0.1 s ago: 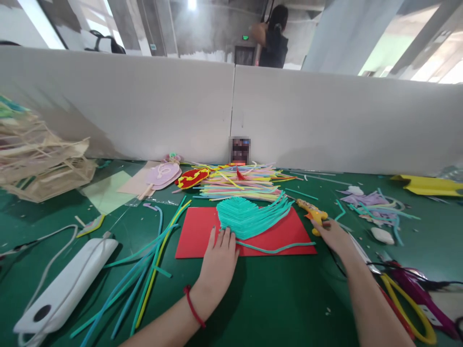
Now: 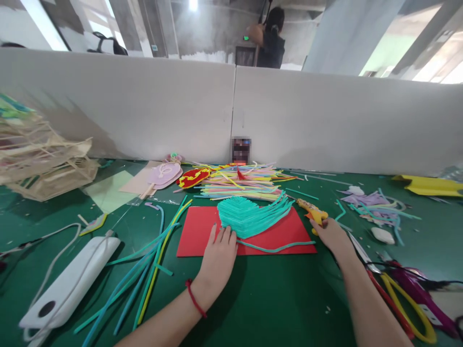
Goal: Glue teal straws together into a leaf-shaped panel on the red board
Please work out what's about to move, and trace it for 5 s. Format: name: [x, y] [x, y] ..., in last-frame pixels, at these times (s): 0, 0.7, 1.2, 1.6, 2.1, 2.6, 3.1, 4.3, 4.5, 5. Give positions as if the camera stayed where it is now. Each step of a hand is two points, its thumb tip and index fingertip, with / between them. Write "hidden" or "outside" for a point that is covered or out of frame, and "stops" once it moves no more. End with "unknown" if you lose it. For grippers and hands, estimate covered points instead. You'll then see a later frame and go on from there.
yellow hot glue gun: [315, 216] [332, 191] [276, 210] [275, 210] [284, 208] [289, 216] [284, 221] [286, 219] [287, 218] [290, 217]
teal leaf-shaped panel: [247, 217] [249, 216] [245, 217] [245, 214] [249, 219] [254, 205] stops
left hand: [232, 243]/[235, 233] [220, 227]/[229, 217] [219, 215]/[221, 208] [218, 204]/[220, 201] [237, 215]/[239, 216] [238, 207]/[248, 209] stops
right hand: [312, 221]/[319, 226] [326, 206]/[323, 205] [276, 220]/[275, 219] [272, 220]/[270, 220] [281, 220]/[279, 218] [272, 227]/[287, 227] [274, 229]/[281, 230] [278, 228]/[286, 234] [279, 228]/[287, 233] [282, 227]/[289, 234]

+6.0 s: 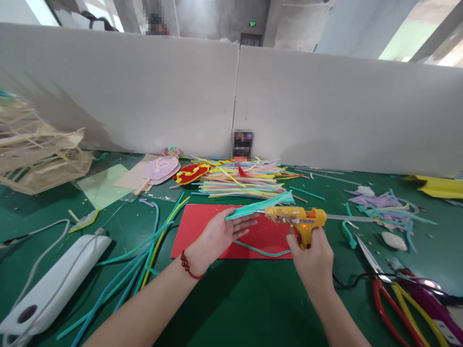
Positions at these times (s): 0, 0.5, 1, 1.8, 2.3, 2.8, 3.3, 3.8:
yellow hot glue gun: [303, 219] [306, 218] [306, 216] [309, 215] [308, 214] [311, 213] [313, 212] [316, 212]
right hand: [292, 230]/[299, 234] [295, 230]/[302, 236] [295, 229]/[302, 235] [297, 227]/[304, 232] [298, 227]/[305, 230] [300, 225]/[308, 230] [302, 224]/[311, 230] [304, 224]/[312, 228]

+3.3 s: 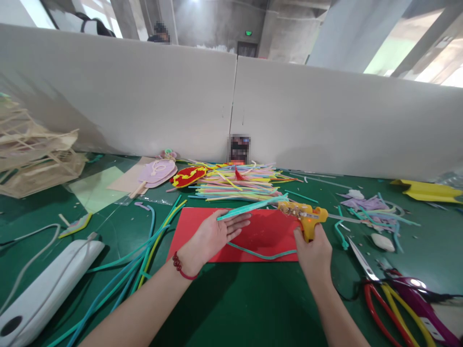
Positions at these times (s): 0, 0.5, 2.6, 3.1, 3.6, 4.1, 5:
yellow hot glue gun: [307, 215] [310, 215] [317, 219] stops
teal leaf-shaped panel: [247, 208] [248, 208] [249, 224] [246, 224] stops
single teal pipe cleaner: [269, 258] [269, 258] [269, 258] [268, 265] [263, 269] [261, 273] [266, 269]
left hand: [232, 211]/[247, 213] [232, 212]/[246, 214] [233, 221]/[232, 228] [230, 219]/[228, 230] [191, 203]/[190, 198] [201, 228]/[218, 209] [214, 246]/[219, 238]
right hand: [297, 227]/[306, 233] [299, 227]/[307, 230] [314, 224]/[322, 227] [270, 262]/[267, 265] [268, 267]/[264, 272] [266, 269]/[263, 275] [272, 267]/[268, 270]

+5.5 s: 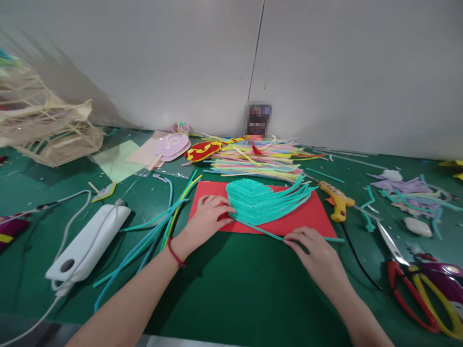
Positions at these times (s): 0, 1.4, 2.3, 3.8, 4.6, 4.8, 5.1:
left hand: [231, 219]/[235, 214] [225, 206]/[225, 193] [241, 219]/[244, 216] [234, 217]/[236, 216] [241, 215]/[244, 212] [250, 219]/[251, 219] [250, 221]/[252, 221]
right hand: [289, 239]/[285, 241] [287, 237]/[285, 239] [287, 236]/[284, 239] [269, 232]/[266, 233] [268, 229]/[266, 230] [263, 229]/[261, 228] [261, 229]/[259, 228]

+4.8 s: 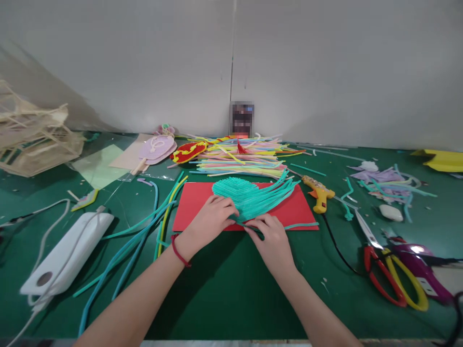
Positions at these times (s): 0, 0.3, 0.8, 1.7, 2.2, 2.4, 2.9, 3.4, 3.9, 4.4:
single teal pipe cleaner: [264, 228] [263, 229] [263, 230] [257, 219] [262, 217] stops
left hand: [235, 218]/[236, 217] [235, 220]/[237, 219] [237, 221]/[239, 220] [237, 220]/[239, 220] [241, 222]/[241, 221] [241, 224]/[240, 221] [241, 221]/[241, 221] [234, 211]/[238, 203] [228, 214]/[228, 191] [227, 210]/[225, 191]
right hand: [248, 226]/[247, 226] [247, 226]/[245, 226] [248, 226]/[243, 226] [256, 225]/[251, 224] [265, 214]/[264, 217] stops

